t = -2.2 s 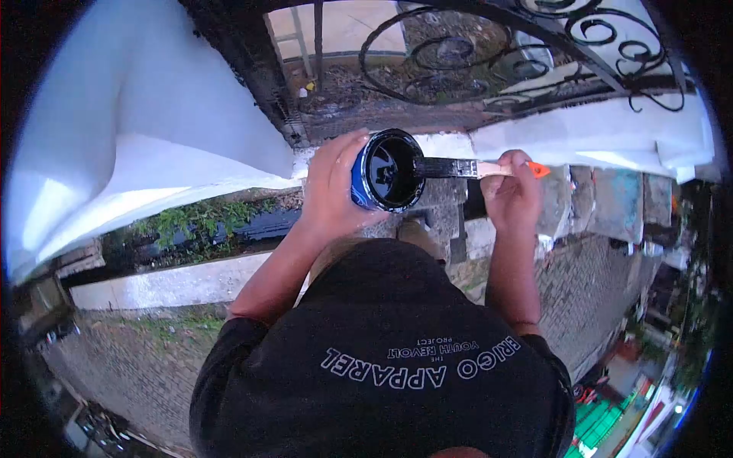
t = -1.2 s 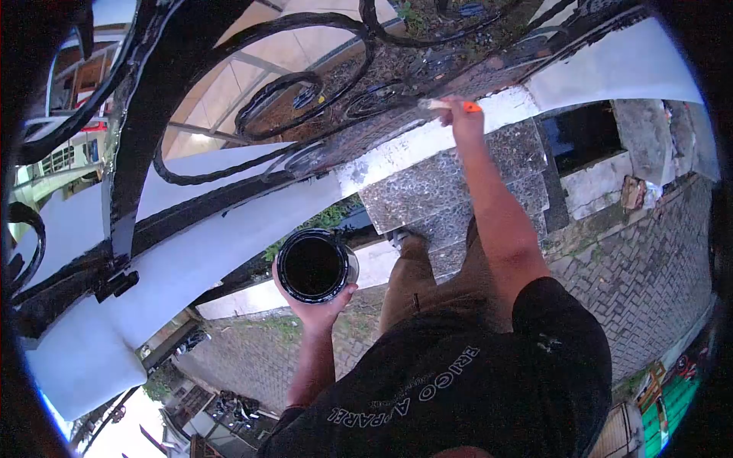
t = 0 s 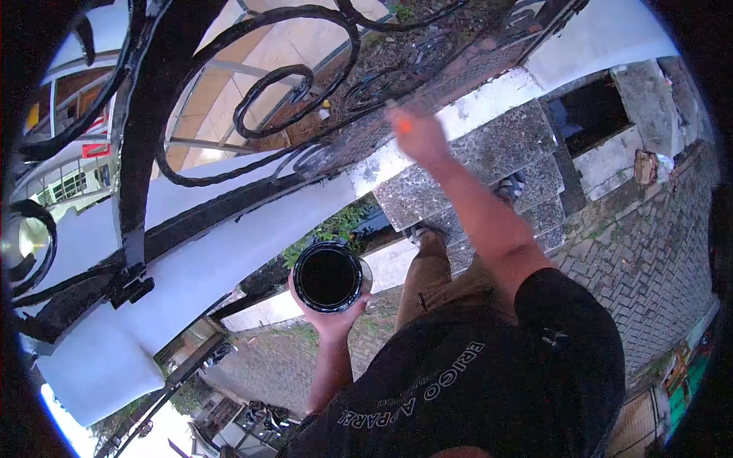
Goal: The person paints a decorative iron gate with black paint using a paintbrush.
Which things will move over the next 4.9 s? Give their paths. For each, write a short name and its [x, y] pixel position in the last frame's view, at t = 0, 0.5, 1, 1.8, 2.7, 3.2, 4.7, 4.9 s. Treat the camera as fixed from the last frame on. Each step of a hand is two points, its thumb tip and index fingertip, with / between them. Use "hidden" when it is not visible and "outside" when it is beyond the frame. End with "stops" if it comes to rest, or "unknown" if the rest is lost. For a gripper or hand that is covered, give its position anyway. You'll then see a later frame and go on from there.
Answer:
blue can of black paint: [329, 277] [335, 283] [331, 286] [318, 296] [302, 310] [304, 318] [334, 337] [308, 336]
paintbrush with orange-tipped handle: [397, 114] [439, 99] [403, 105] [409, 98] [356, 133] [431, 87] [431, 96] [436, 85]
right hand: [392, 120]/[392, 113] [464, 105]/[452, 101] [404, 123]/[397, 111] [415, 100]/[412, 97] [357, 145]/[350, 127] [428, 110]/[423, 92] [445, 116]/[425, 100] [429, 102]/[425, 90]

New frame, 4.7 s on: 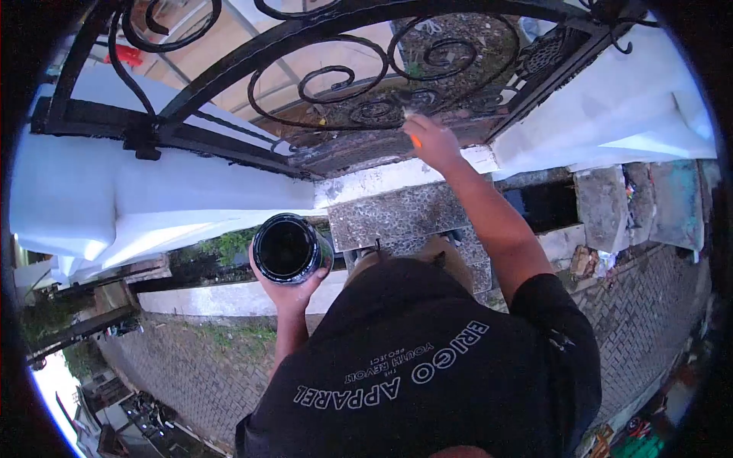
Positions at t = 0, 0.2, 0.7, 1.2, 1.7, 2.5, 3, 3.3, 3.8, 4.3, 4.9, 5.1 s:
blue can of black paint: [289, 250] [266, 246] [261, 244] [281, 237] [311, 247] [283, 243] [332, 214] [374, 209] [363, 204] [348, 195] [383, 169] [389, 160]
paintbrush with orange-tipped handle: [410, 124] [416, 114] [406, 119] [410, 128] [441, 107] [453, 152] [459, 192] [432, 205] [419, 181] [442, 169] [476, 193] [495, 159]
left hand: [325, 271]/[256, 239] [298, 268]/[237, 234] [289, 266]/[234, 232] [312, 260]/[250, 223] [351, 268]/[273, 236] [314, 269]/[253, 229] [344, 247]/[301, 186] [387, 238]/[341, 183] [375, 229]/[331, 187] [366, 221]/[314, 175] [399, 203]/[350, 147] [411, 196]/[357, 139]
right hand: [414, 140]/[406, 124] [408, 123]/[409, 115] [405, 128]/[403, 119] [407, 134]/[406, 129] [437, 115]/[435, 107] [452, 159]/[452, 147] [498, 193]/[487, 185] [433, 190]/[434, 187] [414, 173]/[417, 167] [459, 149]/[456, 148] [502, 219]/[493, 214] [521, 169]/[517, 162]

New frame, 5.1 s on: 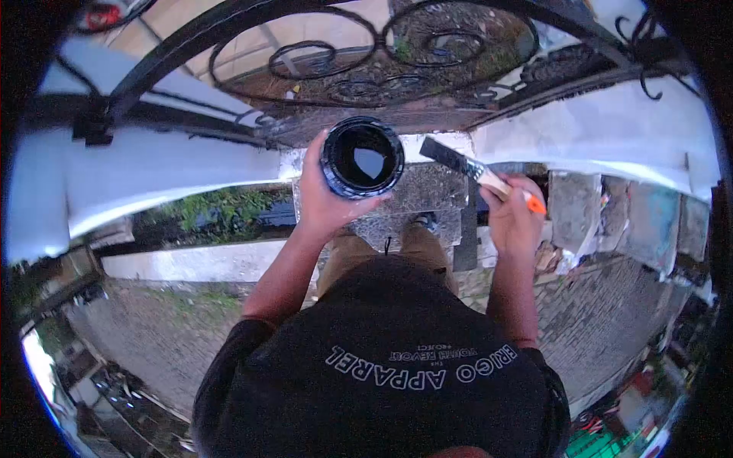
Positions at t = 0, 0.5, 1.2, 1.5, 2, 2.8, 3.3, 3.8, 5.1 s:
blue can of black paint: [362, 158] [318, 176] [291, 192] [296, 193] [301, 196] [310, 193] [312, 191] [323, 186] [301, 195]
paintbrush with orange-tipped handle: [482, 176] [452, 139] [432, 109] [454, 98] [460, 93] [442, 99] [441, 110] [416, 102] [411, 109]
left hand: [381, 200]/[328, 131] [342, 214]/[286, 148] [315, 224]/[263, 166] [320, 227]/[269, 168] [324, 230]/[275, 171] [333, 229]/[285, 170] [333, 226]/[285, 165] [344, 222]/[302, 161] [327, 229]/[277, 169]
right hand: [509, 193]/[506, 185] [465, 149]/[463, 144] [428, 110]/[430, 107] [472, 102]/[469, 98] [472, 96]/[471, 93] [433, 109]/[438, 100] [436, 128]/[439, 116] [409, 121]/[410, 108] [407, 111]/[409, 105]

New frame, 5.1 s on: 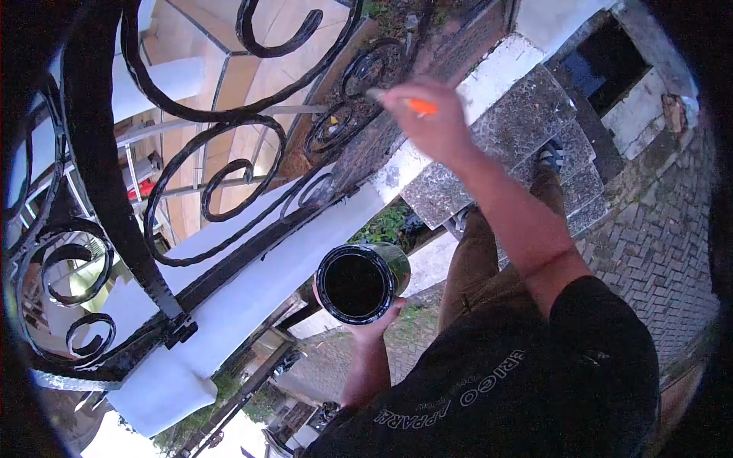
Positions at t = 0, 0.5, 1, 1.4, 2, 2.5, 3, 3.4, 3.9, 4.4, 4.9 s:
blue can of black paint: [359, 283] [363, 275] [366, 271] [366, 274] [364, 274] [363, 282] [349, 294] [355, 301] stops
paintbrush with orange-tipped handle: [393, 100] [400, 88] [395, 109] [391, 113] [403, 108] [381, 123] [404, 90] [396, 95] [438, 61] [405, 65] [412, 69]
left hand: [404, 303]/[323, 270] [405, 299]/[325, 265] [408, 295]/[328, 257] [408, 296]/[329, 261] [406, 297]/[327, 262] [402, 305]/[325, 270] [391, 315]/[312, 282] [394, 321]/[321, 291] [400, 316]/[320, 293] [406, 315]/[326, 285] [405, 313]/[321, 291]
right hand: [391, 106]/[386, 98] [405, 81]/[401, 76] [399, 110]/[398, 106] [395, 116]/[394, 110] [408, 113]/[405, 105] [396, 150]/[379, 145] [409, 105]/[398, 94] [389, 111]/[381, 95] [438, 51]/[439, 44] [399, 62]/[405, 57] [401, 66]/[415, 63]

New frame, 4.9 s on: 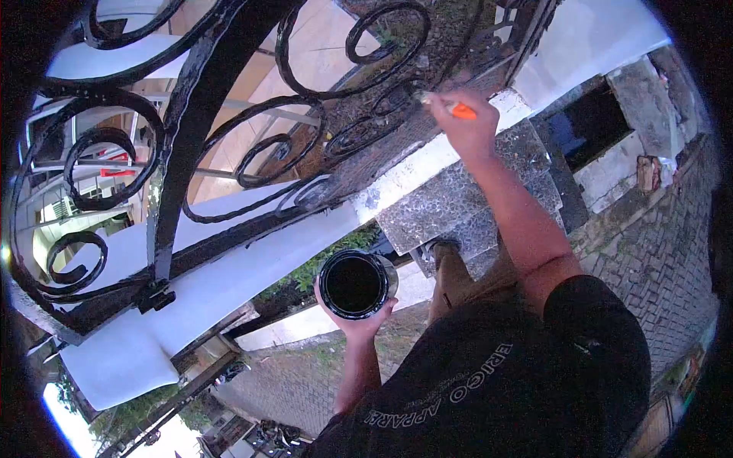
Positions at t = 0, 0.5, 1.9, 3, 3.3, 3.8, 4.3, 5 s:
blue can of black paint: [355, 284] [359, 283] [351, 299] [353, 309] [355, 317] [353, 310] [370, 254] [345, 288]
paintbrush with orange-tipped handle: [440, 103] [428, 105] [444, 114] [479, 374] [379, 404] [426, 298] [497, 142] [448, 112]
left hand: [395, 302]/[319, 275] [398, 304]/[321, 274] [392, 318]/[314, 292] [397, 331]/[309, 294] [392, 321]/[302, 314] [392, 314]/[301, 311] [411, 281]/[323, 243] [379, 306]/[309, 282]
right hand: [433, 99]/[442, 100] [417, 102]/[427, 102] [435, 111]/[446, 112] [488, 375]/[503, 391] [373, 393]/[373, 403] [415, 284]/[446, 284] [526, 128]/[517, 140] [437, 107]/[445, 107]

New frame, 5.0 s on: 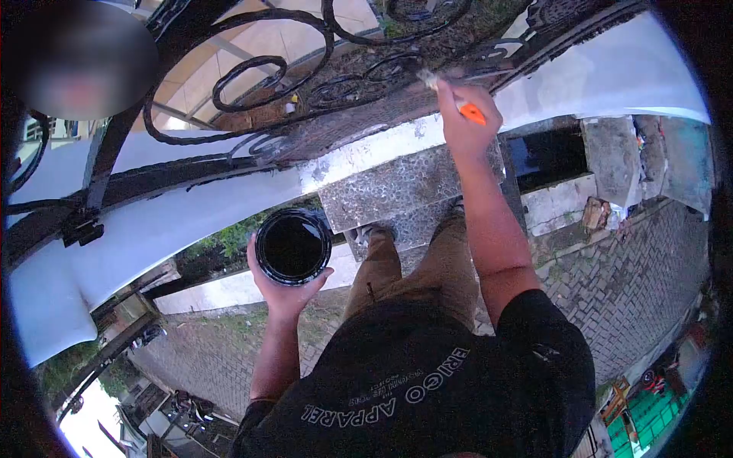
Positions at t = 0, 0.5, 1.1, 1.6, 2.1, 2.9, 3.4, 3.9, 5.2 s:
blue can of black paint: [293, 246] [301, 244] [296, 250] [303, 249] [314, 238] [305, 255] [279, 253] [290, 251] [310, 264]
paintbrush with orange-tipped handle: [447, 93] [420, 76] [423, 82] [424, 88] [425, 102] [387, 116] [420, 90] [436, 100] [392, 278]
left hand: [328, 272]/[255, 233] [339, 273]/[265, 230] [334, 275]/[257, 236] [342, 276]/[261, 233] [353, 269]/[273, 219] [345, 281]/[266, 238] [314, 280]/[245, 240] [323, 278]/[254, 237] [339, 278]/[256, 254]
right hand: [437, 85]/[446, 87] [416, 62]/[429, 69] [418, 74]/[430, 80] [419, 79]/[429, 82] [426, 97]/[432, 95] [383, 123]/[385, 121] [414, 100]/[412, 93] [432, 111]/[423, 98] [376, 267]/[408, 277]

